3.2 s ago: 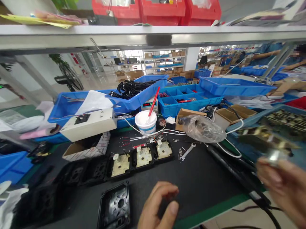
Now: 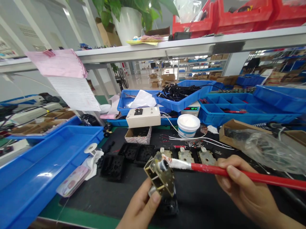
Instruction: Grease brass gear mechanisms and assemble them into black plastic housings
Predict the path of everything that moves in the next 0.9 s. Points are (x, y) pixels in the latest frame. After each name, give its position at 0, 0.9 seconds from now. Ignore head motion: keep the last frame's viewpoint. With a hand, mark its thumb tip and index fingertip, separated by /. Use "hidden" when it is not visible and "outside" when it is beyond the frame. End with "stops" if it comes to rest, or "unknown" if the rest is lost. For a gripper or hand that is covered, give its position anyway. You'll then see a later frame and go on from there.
red-handled grease brush: (229, 173) (242, 161)
left hand: (158, 191)/(162, 172) (158, 191)/(161, 181)
right hand: (226, 165)/(221, 167) (235, 149)/(239, 163)

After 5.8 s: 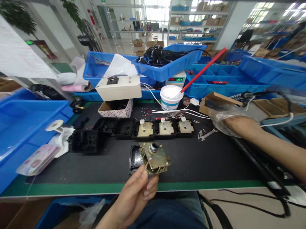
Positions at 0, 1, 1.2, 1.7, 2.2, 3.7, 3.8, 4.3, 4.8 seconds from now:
brass gear mechanism with motor: (154, 158) (158, 153) (158, 160) (155, 163) (151, 151) (152, 178) (151, 178) (150, 177) (147, 177)
thin black shaft: hidden (177, 155) (176, 166) (176, 173) hidden (168, 187) stops
left hand: (146, 172)/(157, 171) (152, 165)/(161, 165) (150, 173)/(160, 175) (149, 181)/(162, 179) (146, 169)/(155, 171) (141, 190)/(154, 196) (141, 190)/(155, 196) (139, 195)/(153, 198) (140, 193)/(154, 198)
right hand: (227, 122)/(223, 125) (183, 153)/(178, 153) (183, 167)/(178, 165) (180, 171)/(180, 174) (176, 162)/(163, 143) (173, 194)/(170, 210) (173, 197)/(170, 211) (171, 194)/(166, 207) (172, 191)/(163, 191)

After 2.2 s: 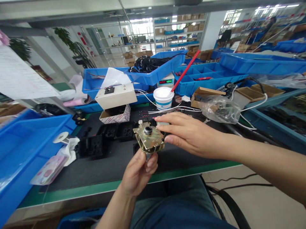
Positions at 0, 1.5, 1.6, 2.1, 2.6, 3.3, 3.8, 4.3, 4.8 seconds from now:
brass gear mechanism with motor: (149, 138) (150, 153) (150, 153) (149, 153) (147, 153) (153, 163) (151, 165) (152, 165) (154, 170)
thin black shaft: hidden (163, 159) (163, 159) (164, 160) (165, 164) (172, 166) (172, 173) (173, 176) (173, 187)
left hand: (147, 152)/(154, 154) (143, 162)/(153, 165) (143, 163)/(154, 166) (142, 166)/(153, 168) (142, 166)/(154, 168) (152, 176)/(167, 180) (152, 177)/(168, 181) (152, 177)/(169, 181) (147, 183)/(163, 190)
right hand: (167, 139)/(156, 129) (167, 162)/(167, 175) (167, 164)/(168, 177) (167, 163)/(165, 176) (168, 162)/(162, 168) (169, 172)/(172, 172) (171, 170)/(169, 175) (173, 169)/(164, 169) (172, 179)/(169, 182)

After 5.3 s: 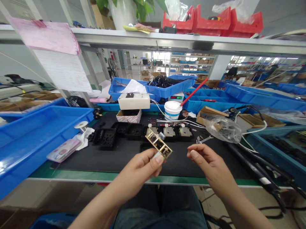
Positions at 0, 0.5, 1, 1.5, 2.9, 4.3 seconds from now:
brass gear mechanism with motor: (159, 144) (157, 149) (166, 150) (174, 149) (179, 152) (181, 152)
left hand: (166, 155)/(164, 168) (159, 147)/(143, 155) (171, 150)/(157, 152) (183, 136)/(173, 138) (177, 132)/(171, 141) (179, 133)/(170, 141)
right hand: (190, 152)/(187, 151) (170, 151)/(166, 140) (172, 134)/(160, 133) (183, 135)/(169, 135) (189, 140)/(175, 138) (185, 142)/(169, 143)

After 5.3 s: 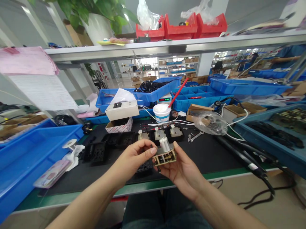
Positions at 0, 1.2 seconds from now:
brass gear mechanism with motor: (164, 155) (162, 147)
thin black shaft: (154, 151) (172, 159)
left hand: (158, 149)/(157, 151) (154, 143)/(159, 150)
right hand: (172, 143)/(160, 146) (178, 160)/(182, 167)

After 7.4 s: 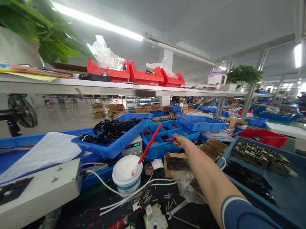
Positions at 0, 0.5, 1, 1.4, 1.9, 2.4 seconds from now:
smartphone in red case: hidden (174, 131) outside hidden hidden hidden

